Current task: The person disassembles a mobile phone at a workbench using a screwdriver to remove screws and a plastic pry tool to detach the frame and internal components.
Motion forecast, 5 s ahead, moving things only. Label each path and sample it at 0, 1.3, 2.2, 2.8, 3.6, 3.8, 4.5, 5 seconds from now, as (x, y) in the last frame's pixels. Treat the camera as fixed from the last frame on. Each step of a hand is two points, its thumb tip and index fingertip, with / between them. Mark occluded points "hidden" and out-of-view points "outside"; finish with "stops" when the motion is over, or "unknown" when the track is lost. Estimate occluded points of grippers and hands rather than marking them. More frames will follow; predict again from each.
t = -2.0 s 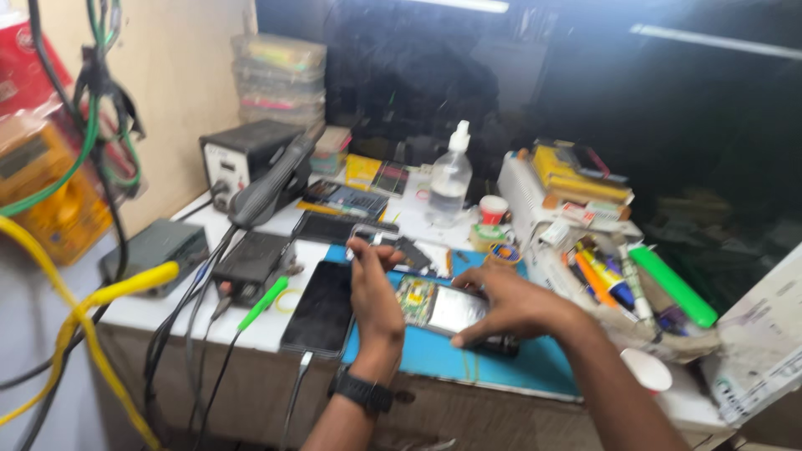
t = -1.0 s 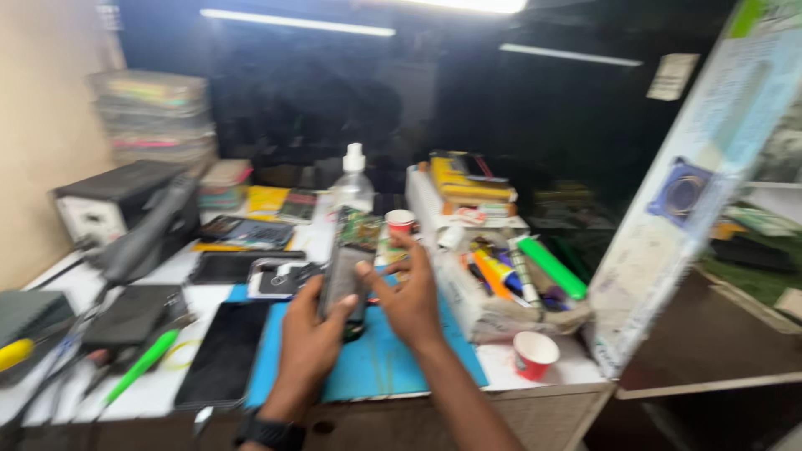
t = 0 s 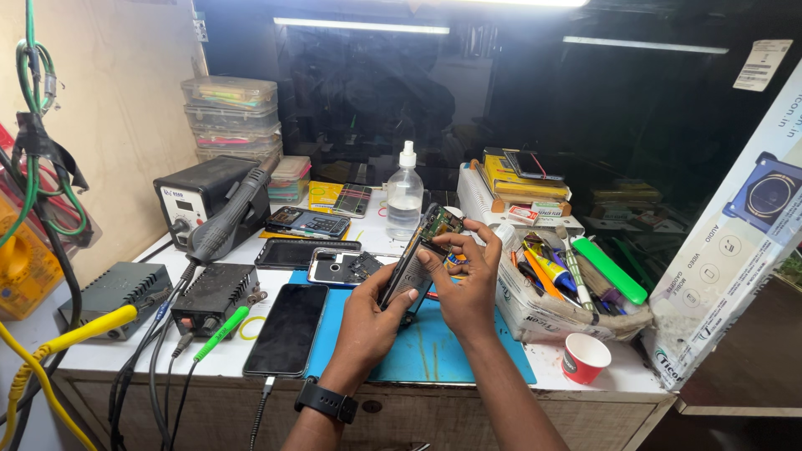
opened smartphone with exposed battery: (419, 261) (423, 264) (425, 264) (421, 263) (377, 272) (384, 286) (378, 295) (389, 303)
left hand: (416, 292)/(413, 268) (418, 296)/(414, 269) (419, 295)/(415, 269) (415, 293)/(414, 270) (396, 288)/(380, 260) (401, 288)/(391, 264) (390, 284)/(383, 265) (362, 270)/(385, 283)
right hand: (421, 255)/(434, 243) (435, 249)/(442, 244) (441, 247)/(445, 248) (434, 252)/(438, 246) (436, 255)/(442, 250) (432, 256)/(438, 253) (517, 224)/(528, 211) (584, 310)/(592, 288)

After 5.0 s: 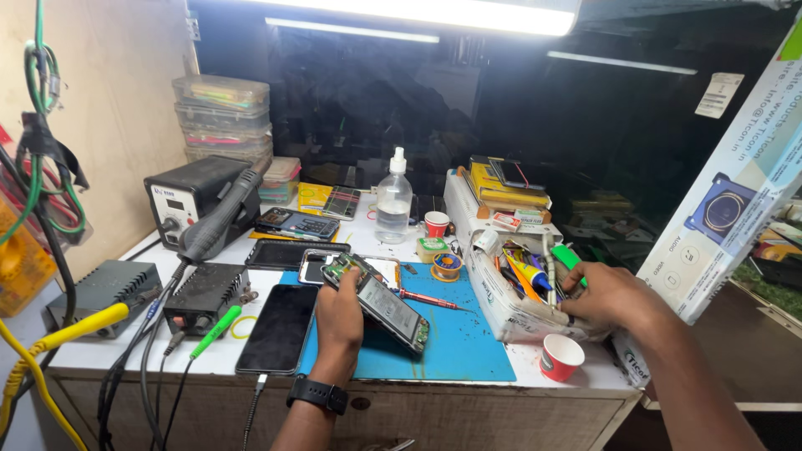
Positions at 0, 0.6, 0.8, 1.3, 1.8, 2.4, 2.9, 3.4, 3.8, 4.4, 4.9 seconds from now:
metal tweezers: hidden (587, 254) (605, 216) (466, 274) (462, 277) (454, 283) (456, 282) (453, 287) (441, 298) (427, 295) (441, 291)
left hand: (354, 269)/(376, 282) (351, 257)/(374, 270) (351, 258)/(374, 270) (342, 261)/(365, 267) (342, 255)/(359, 264) (346, 257)/(356, 249) (350, 254)/(369, 258) (351, 255)/(365, 265) (349, 256)/(363, 266) (339, 253)/(360, 261) (334, 250)/(362, 257)
right hand: (563, 310)/(571, 290) (607, 270)/(604, 257) (604, 258)/(618, 234) (442, 285)/(446, 276) (457, 267)/(457, 271) (450, 274)/(451, 274) (452, 280)/(455, 274) (447, 285)/(452, 279) (428, 299)/(434, 286) (414, 300)/(417, 281) (427, 292)/(429, 281)

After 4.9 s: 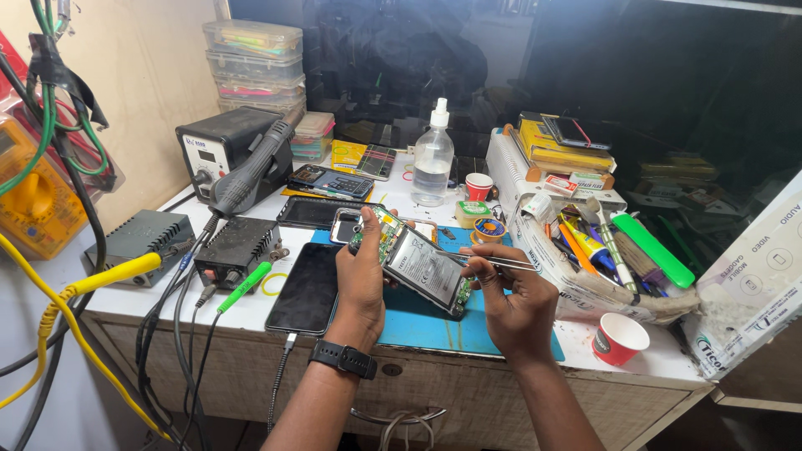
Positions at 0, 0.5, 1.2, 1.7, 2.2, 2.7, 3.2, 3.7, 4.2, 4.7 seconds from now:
metal tweezers: (489, 261) (483, 262) (469, 275) (470, 277) (473, 277) (516, 276) (514, 287) (502, 290) (498, 291) (486, 251)
left hand: (368, 209)/(399, 220) (357, 209)/(398, 214) (372, 216)/(392, 212) (381, 220)/(393, 213) (380, 219)/(393, 211) (387, 223)/(394, 216) (385, 228)/(393, 220) (385, 228)/(392, 221) (384, 228)/(392, 222) (400, 242)/(344, 214)
right hand: (473, 262)/(475, 249) (478, 262)/(475, 256) (466, 273)/(462, 271) (466, 274)/(461, 277) (477, 267)/(467, 274) (512, 266)/(516, 266) (508, 284)/(511, 281) (498, 294)/(498, 288) (499, 295)/(496, 287) (493, 251)/(497, 246)

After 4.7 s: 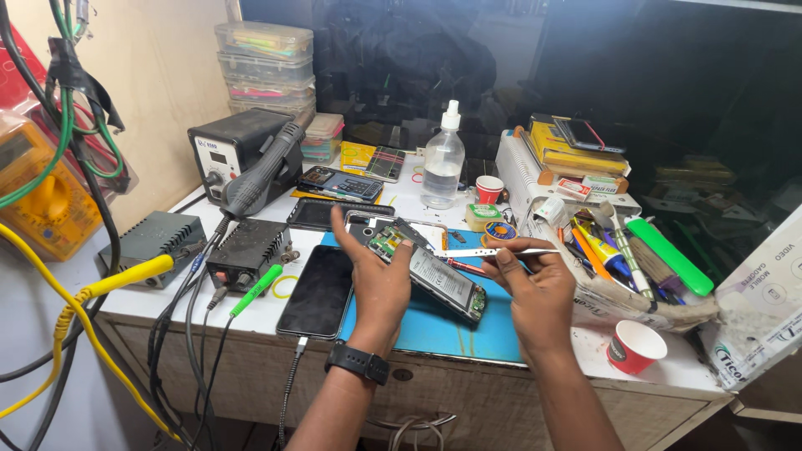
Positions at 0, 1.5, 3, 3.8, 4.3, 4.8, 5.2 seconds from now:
metal tweezers: (494, 252) (516, 250) (511, 286) (518, 320) (505, 353) (495, 371) (490, 375)
left hand: (406, 241)/(350, 213) (433, 254)/(431, 230) (424, 255)/(396, 219) (413, 243)/(397, 217) (409, 242)/(402, 215) stops
right hand: (501, 252)/(505, 247) (520, 249)/(523, 245) (500, 283)/(509, 287) (500, 310)/(511, 319) (492, 341)/(501, 345) (490, 372)/(498, 376) (485, 375)/(493, 378)

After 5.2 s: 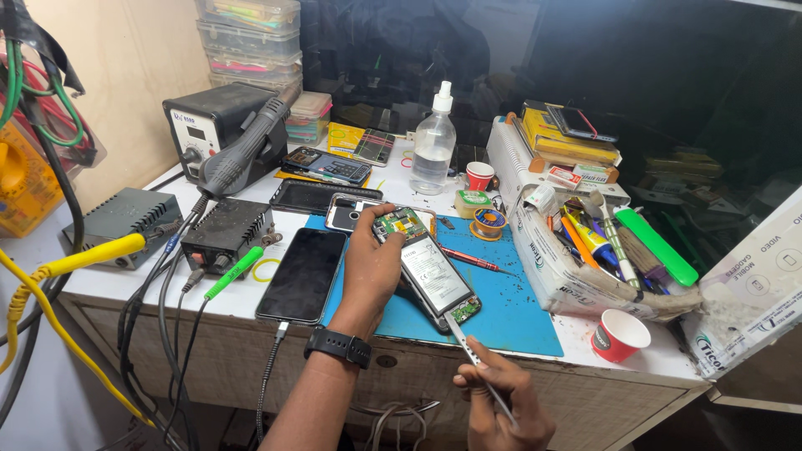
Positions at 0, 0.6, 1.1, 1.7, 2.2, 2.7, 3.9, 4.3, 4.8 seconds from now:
opened smartphone with exposed battery: (427, 267) (427, 268) (425, 268) (427, 269) (426, 269) (424, 266) (374, 238) (389, 232) (394, 235)
metal tweezers: (480, 368) (501, 348) (455, 373) (454, 375) (458, 374) (487, 357) (447, 257) hidden hidden
left hand: (403, 234)/(397, 209) (400, 234)/(394, 211) (399, 233)/(392, 211) (399, 234)/(392, 211) (398, 235)/(391, 212) (396, 233)/(389, 216) (404, 220)/(405, 218) (422, 221)/(407, 218) (427, 226)/(411, 217)
right hand: (475, 369)/(483, 372) (482, 342)/(498, 345) (442, 372)/(454, 376) (446, 385)/(455, 377) (452, 383)/(460, 377) (483, 362)/(490, 350) (468, 270)/(455, 256) (470, 268)/(463, 261) (474, 272)/(465, 264)

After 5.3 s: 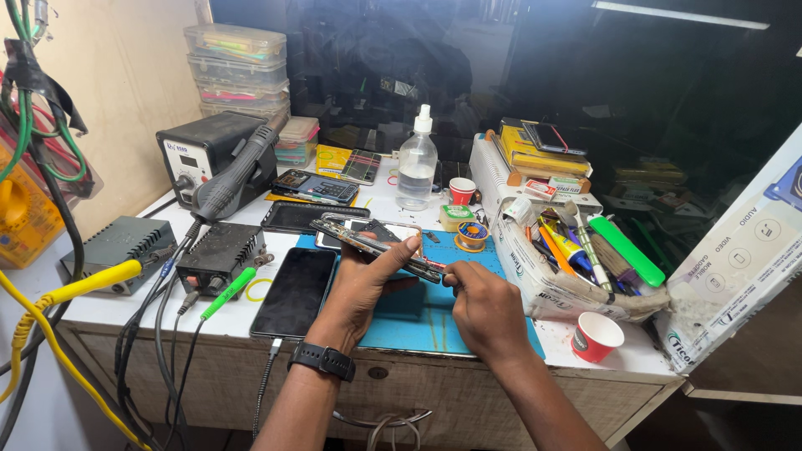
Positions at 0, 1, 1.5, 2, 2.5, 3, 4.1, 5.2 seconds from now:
opened smartphone with exposed battery: (380, 251) (382, 255) (376, 257) (370, 254) (370, 262) (373, 254) (346, 244) (345, 244)
clear spray bottle: (417, 163) (417, 163) (417, 163) (417, 163) (417, 163) (441, 141) (448, 282) (440, 282)
left hand: (414, 244)/(400, 240) (415, 249)/(406, 246) (413, 251)/(403, 246) (404, 244)/(401, 240) (402, 247)/(397, 246) (405, 239)/(389, 242) (378, 224)/(377, 227) (382, 226)/(380, 237)
right hand: (463, 281)/(448, 273) (461, 278)/(452, 275) (447, 276)/(445, 274) (443, 277)/(436, 265) (444, 139)/(461, 122) (457, 117)/(467, 118) (404, 274)/(393, 238) (401, 273)/(390, 229)

